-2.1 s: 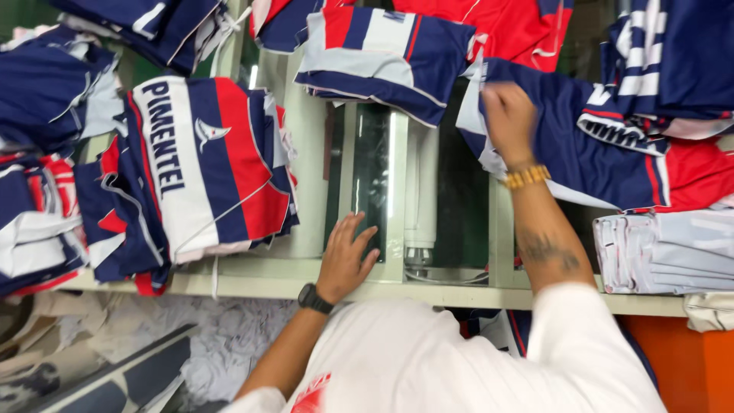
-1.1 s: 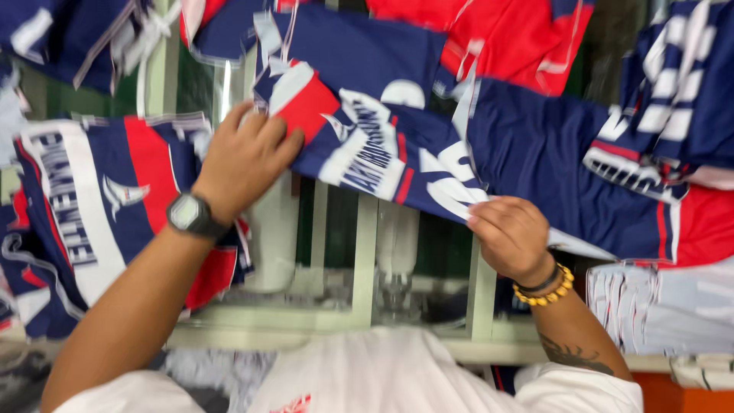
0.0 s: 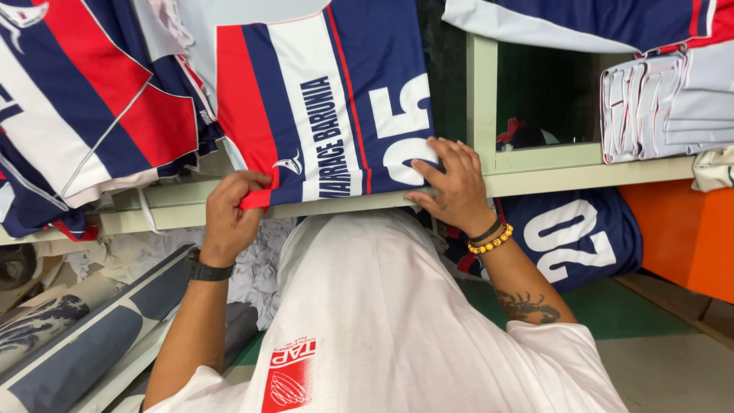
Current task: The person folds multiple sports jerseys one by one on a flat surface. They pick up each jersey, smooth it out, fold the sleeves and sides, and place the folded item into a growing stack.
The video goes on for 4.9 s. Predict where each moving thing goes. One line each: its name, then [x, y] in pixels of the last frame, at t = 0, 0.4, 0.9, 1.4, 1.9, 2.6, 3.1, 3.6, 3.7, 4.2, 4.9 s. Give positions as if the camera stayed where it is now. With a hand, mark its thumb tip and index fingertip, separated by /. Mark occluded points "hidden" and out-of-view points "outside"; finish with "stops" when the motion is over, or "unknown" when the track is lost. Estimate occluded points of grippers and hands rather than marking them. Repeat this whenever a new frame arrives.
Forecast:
navy, red and white jersey panel, BARUNIA 25: [327, 109] [339, 138] [350, 94] outside outside outside hidden hidden hidden hidden hidden
navy jersey panel, DADUYA 20: outside outside outside outside outside outside outside outside [334, 9] [318, 72] [384, 109]
left hand: [258, 198]/[259, 196] [228, 123]/[230, 121] [289, 132]/[262, 82] outside outside outside outside outside [241, 2]/[244, 12] [198, 15]/[210, 12] [276, 157]/[286, 146]
right hand: [408, 193]/[415, 164] [469, 144]/[471, 137] [404, 89]/[426, 38] outside outside outside unknown

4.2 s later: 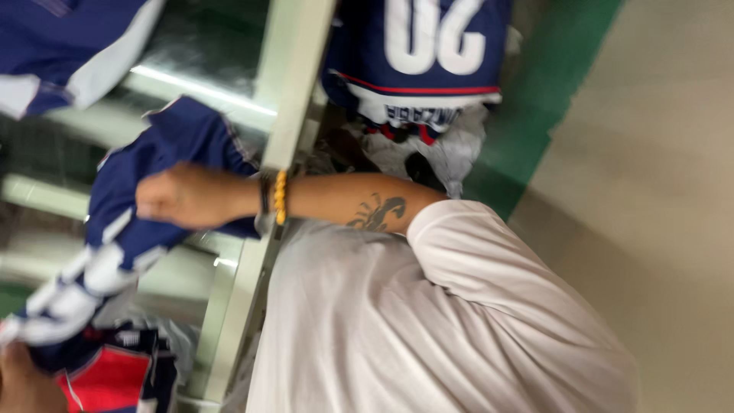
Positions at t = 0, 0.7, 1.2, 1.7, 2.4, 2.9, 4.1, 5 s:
navy jersey panel, DADUYA 20: [143, 218] [159, 202] [165, 211] [147, 196] [170, 180] [175, 168] [183, 192] [183, 192]
navy jersey panel with small number 10: outside outside outside outside outside outside outside [35, 33]
left hand: [25, 322]/[25, 312] [196, 292]/[182, 284] [169, 294]/[163, 289] [176, 292]/[160, 285] outside outside [19, 89]/outside [102, 168]/[87, 166]
right hand: [135, 212]/[149, 209] [252, 156]/[233, 148] [230, 111]/[233, 105] [238, 73]/[239, 67] [199, 133]/[196, 120] [214, 140]/[213, 129] outside outside

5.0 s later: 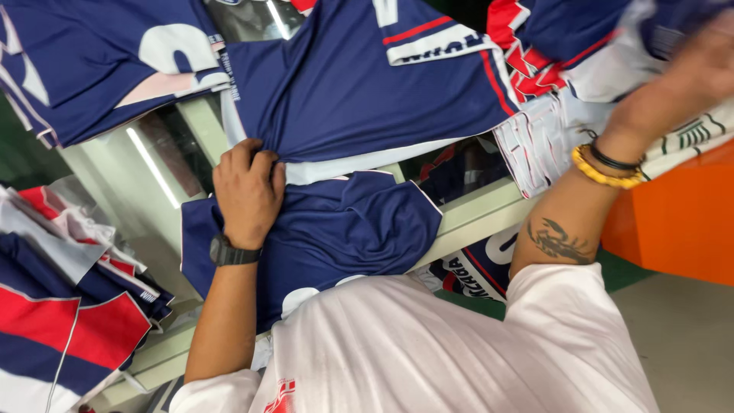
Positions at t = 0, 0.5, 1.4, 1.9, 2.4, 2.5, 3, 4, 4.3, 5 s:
navy jersey panel, DADUYA 20: [327, 241] [327, 241] [327, 241] [327, 241] [327, 241] [327, 241] [310, 233] [300, 198] [414, 104] [426, 101]
navy jersey panel with small number 10: [367, 92] [351, 89] [375, 120] [379, 88] [386, 138] [386, 138] [386, 138] [386, 138] hidden hidden
left hand: [281, 166]/[274, 157] [275, 166]/[266, 157] [271, 134]/[272, 127] [255, 49]/[227, 3] unknown

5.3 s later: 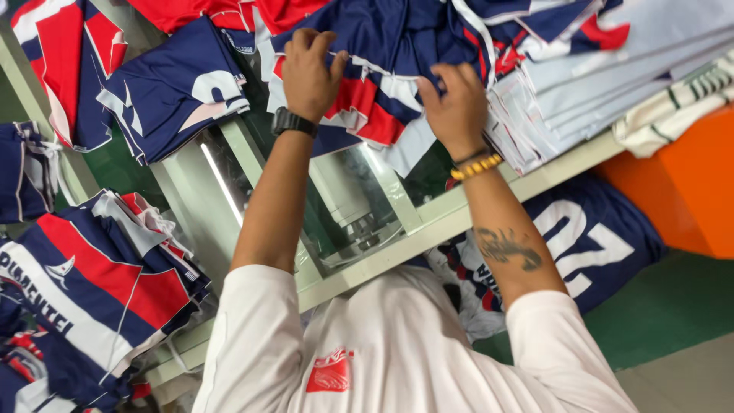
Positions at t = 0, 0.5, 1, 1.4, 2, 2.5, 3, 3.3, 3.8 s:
navy jersey panel, DADUYA 20: [373, 75] [361, 76] [371, 72] [387, 127] stops
navy jersey panel, GONZAGA 20: [573, 243] [573, 243] [573, 243] [573, 243] [558, 266] [572, 295] [686, 350] outside outside
left hand: [344, 63]/[334, 41] [389, 52]/[374, 35] unknown
right hand: [423, 88]/[435, 81] [446, 45]/[446, 49] [436, 54]/[447, 43] [502, 255]/[530, 247] [541, 260]/[541, 257] [699, 316]/[677, 284] [697, 385]/outside outside outside

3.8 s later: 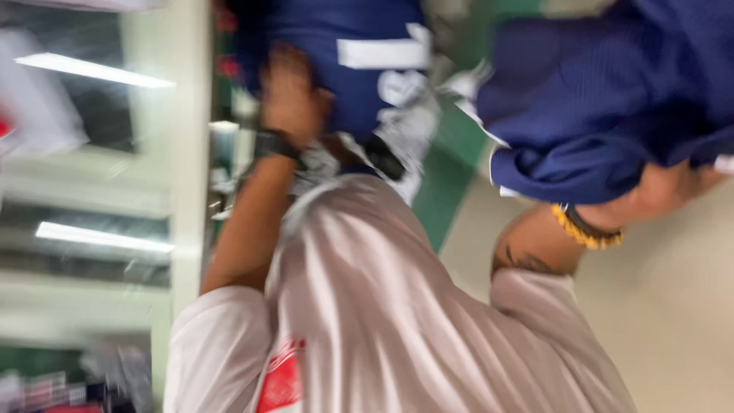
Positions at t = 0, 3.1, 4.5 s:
navy long-sleeve jersey panel with white number and pink underside: [338, 69] hidden [96, 262]

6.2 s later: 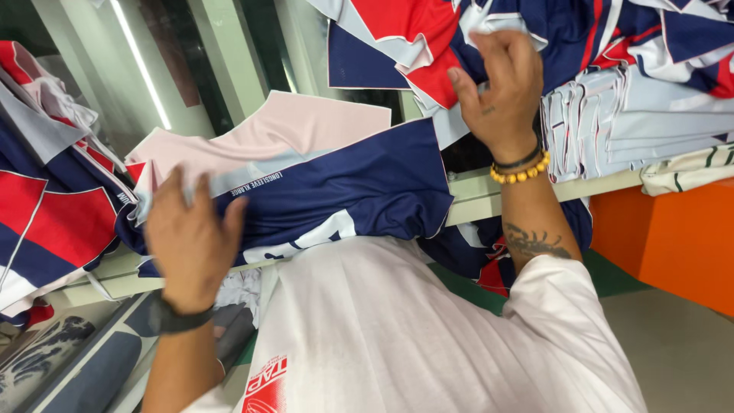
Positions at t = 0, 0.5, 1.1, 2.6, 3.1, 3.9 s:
navy jersey panel, DADUYA 20: [442, 46] [565, 37] [593, 64] [628, 47] [718, 82] [674, 117]
navy jersey panel with small number 10: hidden [445, 1] [436, 28] [444, 23] [420, 67] [373, 84]
left hand: [244, 203]/[210, 176] [350, 98]/[343, 65] [369, 38]/[372, 22] [351, 27]/[348, 11] [258, 39]/[260, 8] [186, 70]/[179, 47]
right hand: [441, 76]/[462, 49] outside [703, 32]/[711, 37] [520, 8]/outside outside [468, 85]/[488, 62]

